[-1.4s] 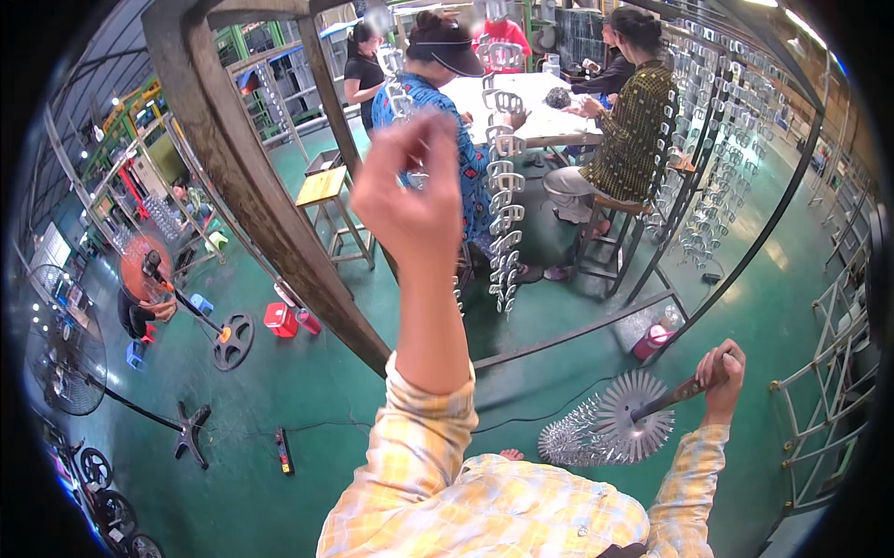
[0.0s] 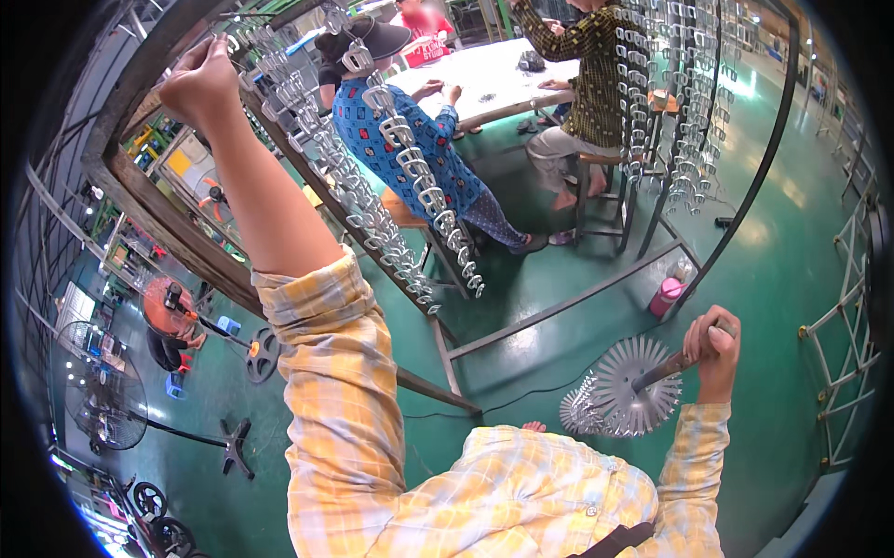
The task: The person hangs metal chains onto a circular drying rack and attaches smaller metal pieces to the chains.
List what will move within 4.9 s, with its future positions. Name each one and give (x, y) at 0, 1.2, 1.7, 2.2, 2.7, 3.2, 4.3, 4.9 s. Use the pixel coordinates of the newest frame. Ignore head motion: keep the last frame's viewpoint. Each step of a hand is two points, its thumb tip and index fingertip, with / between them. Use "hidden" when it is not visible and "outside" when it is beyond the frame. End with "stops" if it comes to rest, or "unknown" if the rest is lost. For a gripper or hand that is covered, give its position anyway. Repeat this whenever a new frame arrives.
circular spoked metal rack with handle: (637, 384) (624, 376) (624, 374) (621, 378) (625, 385) (630, 386) (624, 378) (620, 373)
chain of silver metal buckles: (349, 202) (565, 378) (573, 388) hidden hidden hidden hidden hidden
chain of silver metal buckles: hidden hidden hidden hidden (420, 156) (428, 166) (523, 323) (570, 382)
left hand: (225, 35)/(219, 44) (569, 365)/(572, 360) (580, 374)/(584, 368) (576, 365)/(580, 358) (341, 10)/(326, 7) outside (523, 286)/(525, 278) (578, 364)/(583, 359)
right hand: (716, 330)/(708, 338) (711, 342)/(703, 350) (713, 346)/(703, 354) (708, 350)/(701, 356) (703, 347)/(695, 355) (708, 347)/(698, 355) (710, 351)/(701, 357) (710, 356)/(700, 360)

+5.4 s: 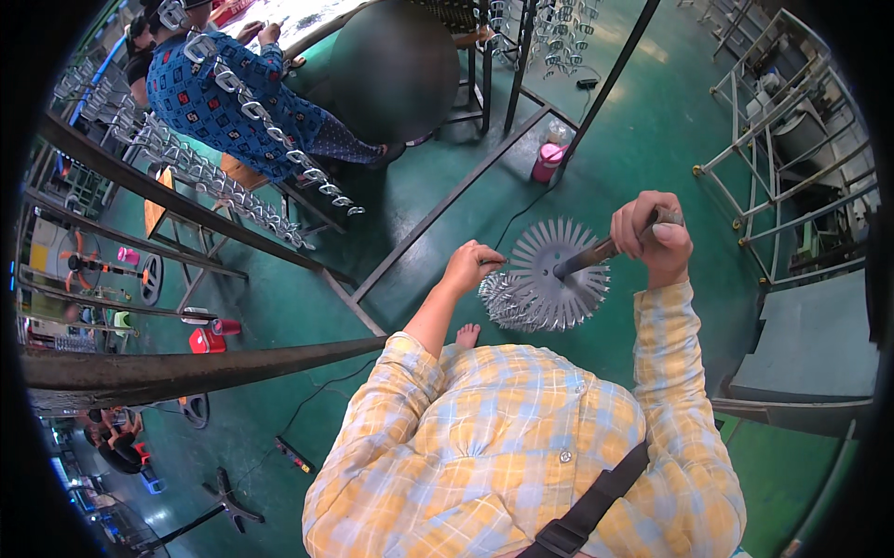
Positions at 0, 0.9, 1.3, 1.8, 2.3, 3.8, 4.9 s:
circular spoked metal rack with handle: (562, 275) (564, 280) (572, 283) (579, 282) (578, 283) (561, 272) (562, 282)
chain of silver metal buckles: hidden (234, 100) (234, 100) (245, 106) (245, 105) (477, 274) hidden
left hand: (498, 267)/(499, 260) (469, 231)/(474, 219) unknown

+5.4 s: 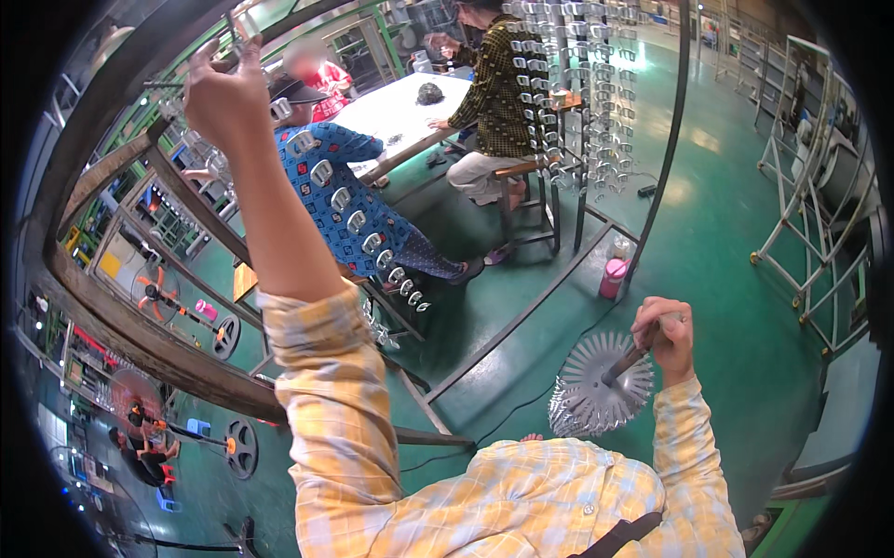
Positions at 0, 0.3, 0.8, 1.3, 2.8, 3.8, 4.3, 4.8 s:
circular spoked metal rack with handle: (608, 378) (616, 376) (624, 376) (618, 377) (599, 367) (589, 381) (597, 385) (604, 383)
chain of silver metal buckles: (349, 213) (351, 221) (340, 222) (381, 252) (544, 390) hidden hidden hidden
left hand: (258, 41)/(225, 51) (239, 39)/(222, 45) (219, 41)/(209, 51) (306, 125)/(300, 121) (550, 368)/(551, 362) (525, 341)/(527, 330) (170, 108)/(148, 126) (155, 91)/(150, 100)

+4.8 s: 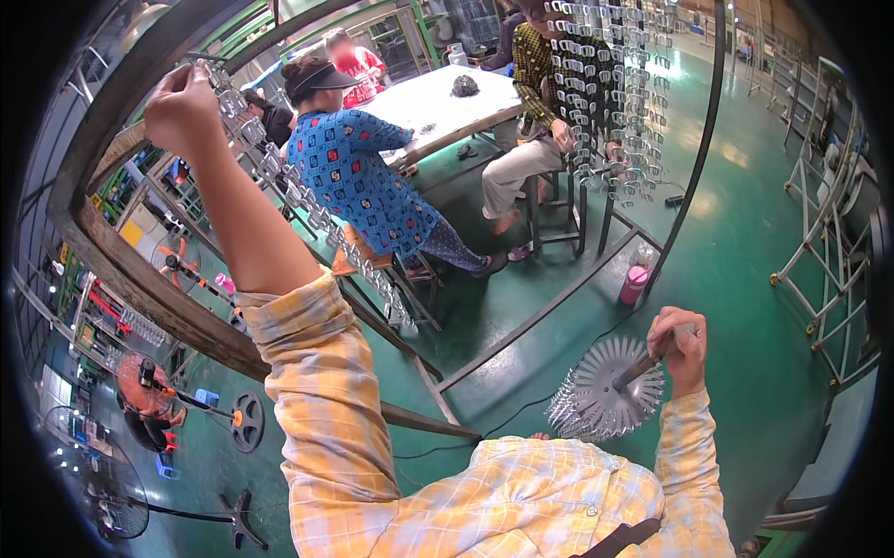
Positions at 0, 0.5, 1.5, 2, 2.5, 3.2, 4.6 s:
circular spoked metal rack with handle: (617, 384) (618, 381) (619, 373) (618, 371) (611, 372) (616, 381) (639, 377)
chain of silver metal buckles: (324, 223) (329, 231) (542, 359) (564, 394) (558, 404) hidden hidden
chain of silver metal buckles: hidden hidden hidden hidden (361, 257) (326, 226) (383, 279)
left hand: (196, 62)/(191, 69) (215, 93)/(206, 93) (541, 344)/(542, 337) (565, 377)/(567, 372) (565, 383)/(567, 376) (218, 73)/(193, 88) (293, 150)/(287, 144)
right hand: (686, 337)/(653, 339) (687, 330)/(657, 330) (701, 310)/(682, 320) (702, 318)/(682, 328) (698, 319)/(678, 328) (694, 324)/(676, 333) (696, 327)/(675, 332)

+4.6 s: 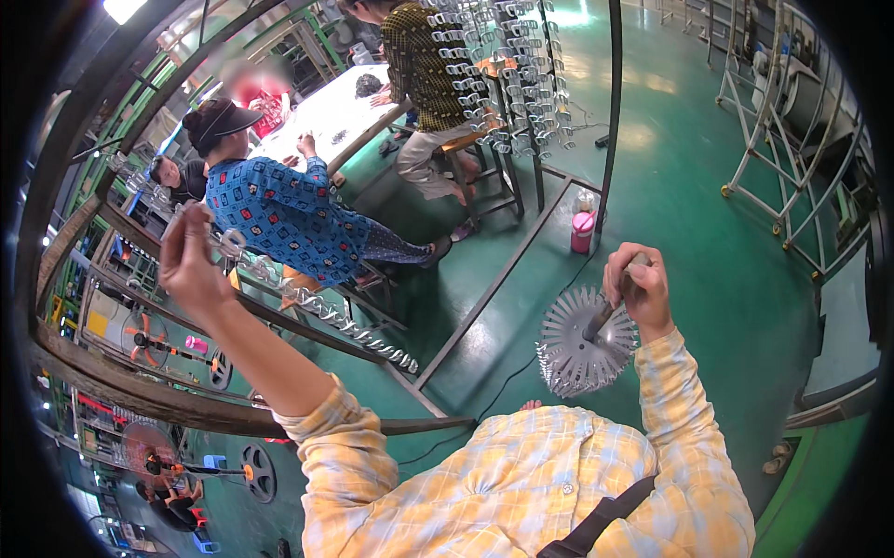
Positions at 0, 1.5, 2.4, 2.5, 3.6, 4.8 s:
circular spoked metal rack with handle: (590, 335) (563, 333) (555, 332) (556, 333) (563, 340) (571, 336)
chain of silver metal buckles: (314, 304) (521, 360) (538, 366) (538, 365) hidden hidden
left hand: (191, 212)/(186, 208) (529, 338)/(528, 331) (538, 350)/(537, 342) (539, 350)/(538, 342) (226, 233)/(218, 228) (94, 160)/(89, 166)

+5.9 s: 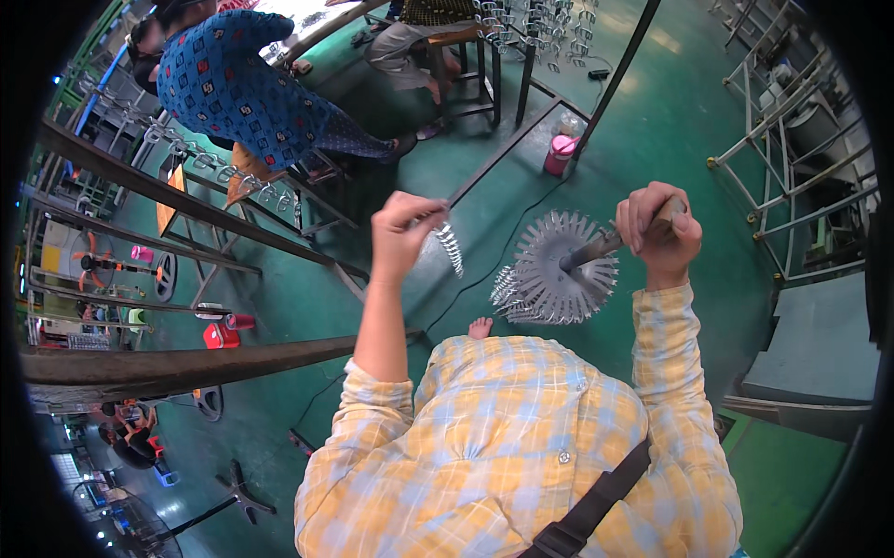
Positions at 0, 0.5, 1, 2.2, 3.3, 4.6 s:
chain of silver metal buckles: (450, 248) (502, 282) (497, 287) hidden hidden hidden
chain of silver metal buckles: (200, 159) (200, 159) (200, 159) hidden (209, 165) (386, 219)
left hand: (441, 217)/(442, 205) (502, 265)/(504, 258) (509, 267)/(509, 259) (200, 93)/(194, 87) unknown

